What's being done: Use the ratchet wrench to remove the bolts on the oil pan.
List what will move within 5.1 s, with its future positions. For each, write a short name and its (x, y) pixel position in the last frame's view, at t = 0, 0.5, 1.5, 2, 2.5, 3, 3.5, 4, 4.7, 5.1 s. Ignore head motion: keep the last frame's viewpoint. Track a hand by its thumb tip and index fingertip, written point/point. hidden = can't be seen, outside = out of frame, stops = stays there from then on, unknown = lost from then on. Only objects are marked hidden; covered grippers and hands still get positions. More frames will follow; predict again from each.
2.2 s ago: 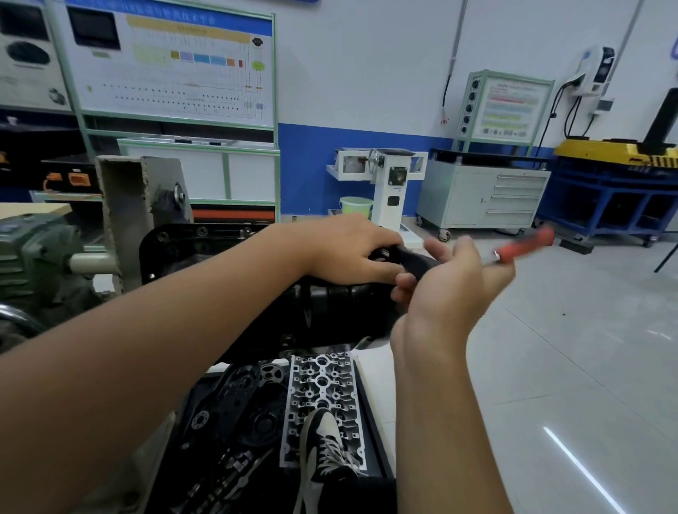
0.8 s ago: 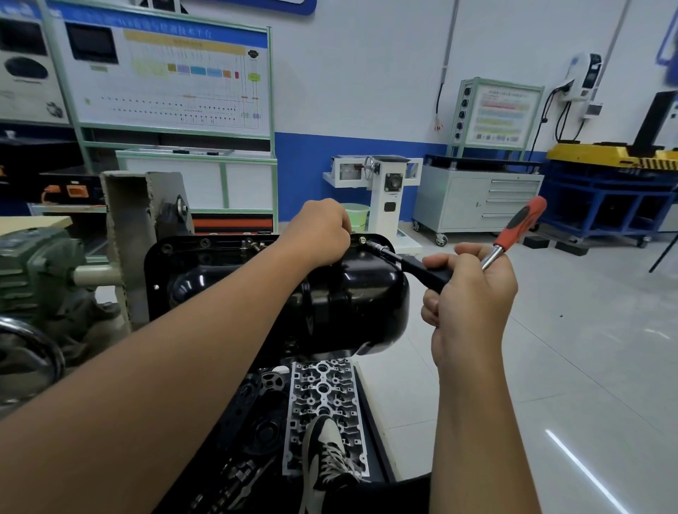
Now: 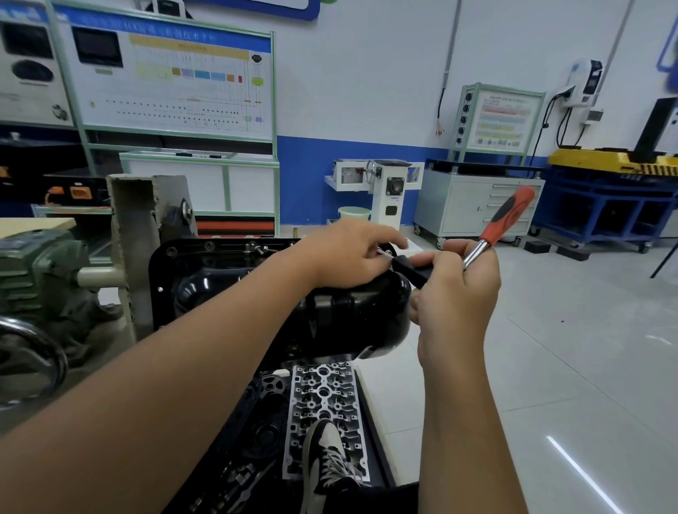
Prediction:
red-handled ratchet wrench with socket extension: (466, 261) (466, 270) (412, 222) (468, 253) (446, 278) (432, 295) (423, 295) (447, 303) (469, 303) (468, 312)
left hand: (383, 254)/(408, 247) (406, 275)/(416, 267) (388, 264)/(387, 275) (387, 255)/(402, 240) (347, 240)/(371, 234) (345, 230)/(369, 237) (337, 230)/(366, 235) (349, 238)/(378, 244) (363, 245)/(377, 253) (367, 242)/(372, 244)
right hand: (438, 268)/(441, 250) (448, 242)/(464, 233) (398, 223)/(429, 176) (452, 242)/(444, 234) (431, 283)/(442, 274) (420, 278)/(441, 266) (410, 273)/(434, 255) (428, 277)/(455, 276) (459, 295)/(484, 305) (456, 300)/(475, 312)

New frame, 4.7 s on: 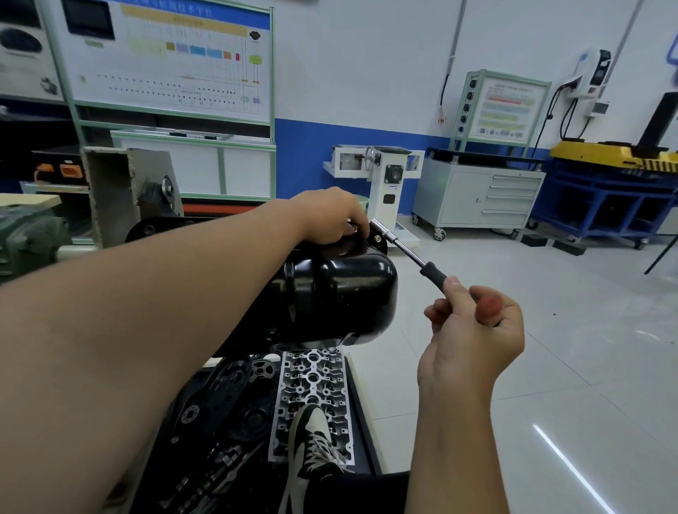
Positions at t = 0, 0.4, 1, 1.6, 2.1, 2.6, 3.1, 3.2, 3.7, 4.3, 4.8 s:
red-handled ratchet wrench with socket extension: (456, 290) (454, 300) (447, 311) (433, 322) (430, 323) stops
right hand: (446, 282)/(470, 293) (442, 287)/(462, 300) (428, 292)/(444, 301) (417, 297)/(421, 299) (415, 296)/(419, 298) (415, 297)/(419, 299) (416, 298)/(419, 302) stops

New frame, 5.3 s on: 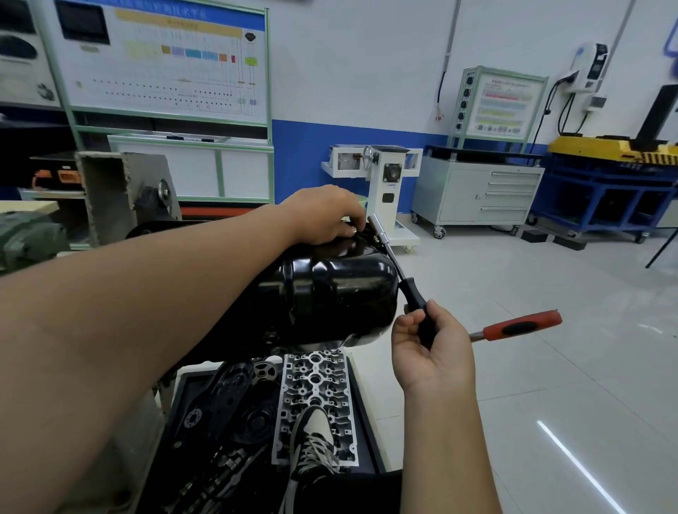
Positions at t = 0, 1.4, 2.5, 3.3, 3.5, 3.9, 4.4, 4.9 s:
red-handled ratchet wrench with socket extension: (430, 327) (431, 329) (431, 330) (409, 290) (404, 290) (416, 296) (419, 296) (357, 253)
left hand: (352, 229)/(360, 230) (349, 227)/(360, 236) (351, 233)/(359, 230) (227, 201)/(214, 211) (239, 218)/(228, 226) (249, 222)/(244, 216) (265, 227)/(268, 233) (271, 239)/(268, 241)
right hand: (418, 302)/(422, 304) (418, 304)/(420, 305) (419, 306)/(420, 307) (388, 265)/(405, 274) (382, 263)/(397, 270) (392, 270)/(402, 272) (395, 271)/(406, 276) (334, 233)/(347, 238)

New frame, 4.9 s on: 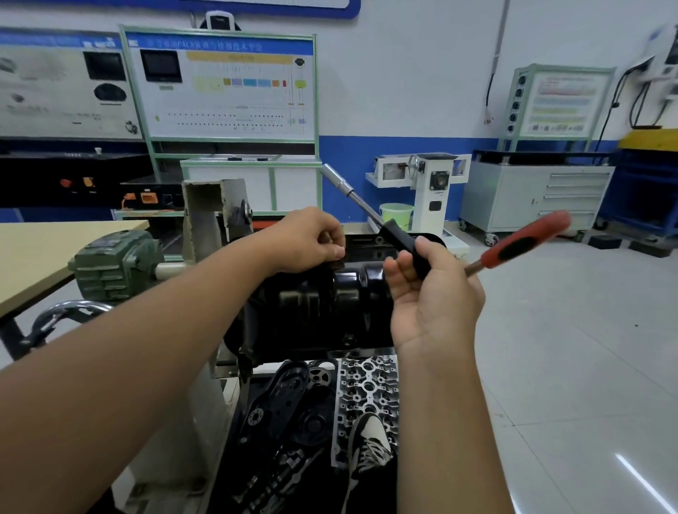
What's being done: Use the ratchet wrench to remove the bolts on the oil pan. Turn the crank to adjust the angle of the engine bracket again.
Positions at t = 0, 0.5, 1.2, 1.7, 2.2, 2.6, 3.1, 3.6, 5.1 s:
red-handled ratchet wrench with socket extension: (429, 263) (412, 241) (98, 232) outside outside outside outside outside (507, 310)
left hand: (341, 250)/(340, 252) (340, 209)/(329, 230) outside outside outside outside outside outside (392, 243)/(393, 250)
right hand: (407, 244)/(418, 249) (391, 222)/(396, 221) (86, 202)/(69, 205) outside outside outside outside outside (509, 279)/(516, 304)

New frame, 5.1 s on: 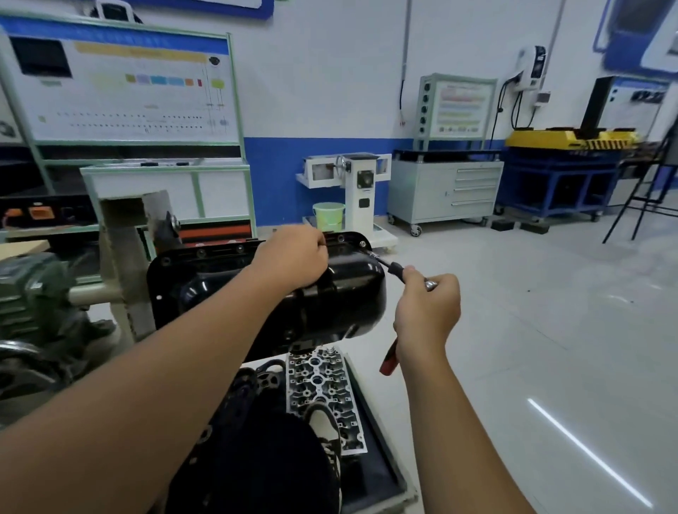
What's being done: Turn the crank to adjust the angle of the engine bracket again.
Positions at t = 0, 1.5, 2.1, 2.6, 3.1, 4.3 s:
red-handled ratchet wrench with socket extension: (415, 290) (426, 265) (405, 264) (423, 267) (418, 264) (426, 265)
left hand: (319, 244)/(322, 250) (363, 243)/(387, 246) (348, 227)/(364, 234) (312, 225)/(316, 229) (348, 230)/(365, 236) (322, 229)/(333, 232)
right hand: (414, 265)/(421, 285) (401, 268)/(411, 256) (379, 256)/(391, 254) (390, 270)/(401, 263) (408, 269)/(422, 266) (410, 257)/(417, 270)

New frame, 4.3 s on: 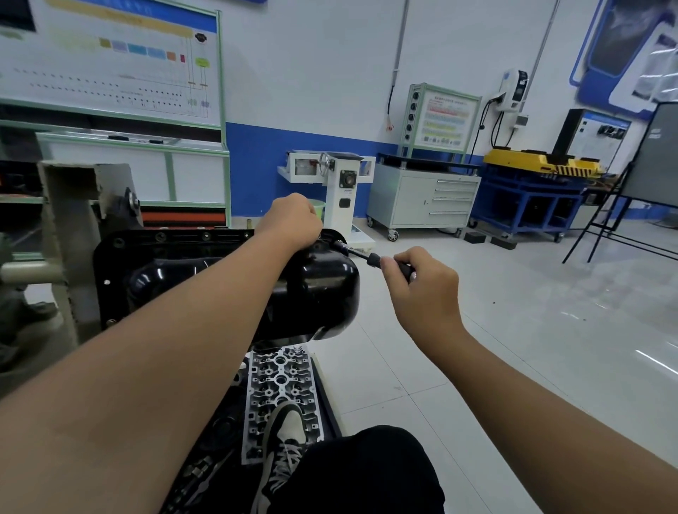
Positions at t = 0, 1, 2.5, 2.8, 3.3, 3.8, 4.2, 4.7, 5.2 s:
red-handled ratchet wrench with socket extension: (403, 269) (404, 270) (376, 257) (371, 253) (388, 256) (392, 257) (396, 266) (401, 274) (402, 282)
left hand: (299, 222)/(309, 227) (301, 220)/(316, 226) (307, 226)/(324, 232) (306, 227)/(324, 232) (308, 228)/(324, 232) (310, 229)/(326, 230) (317, 235)/(342, 230) (336, 240)/(346, 238) (339, 240)/(346, 240)
right hand: (387, 259)/(393, 274) (399, 248)/(397, 267) (367, 261)/(363, 252) (370, 234)/(378, 234) (375, 252)/(379, 235) (378, 262)/(381, 239) (377, 266)/(385, 248) (379, 266)/(392, 259) (389, 252)/(392, 260)

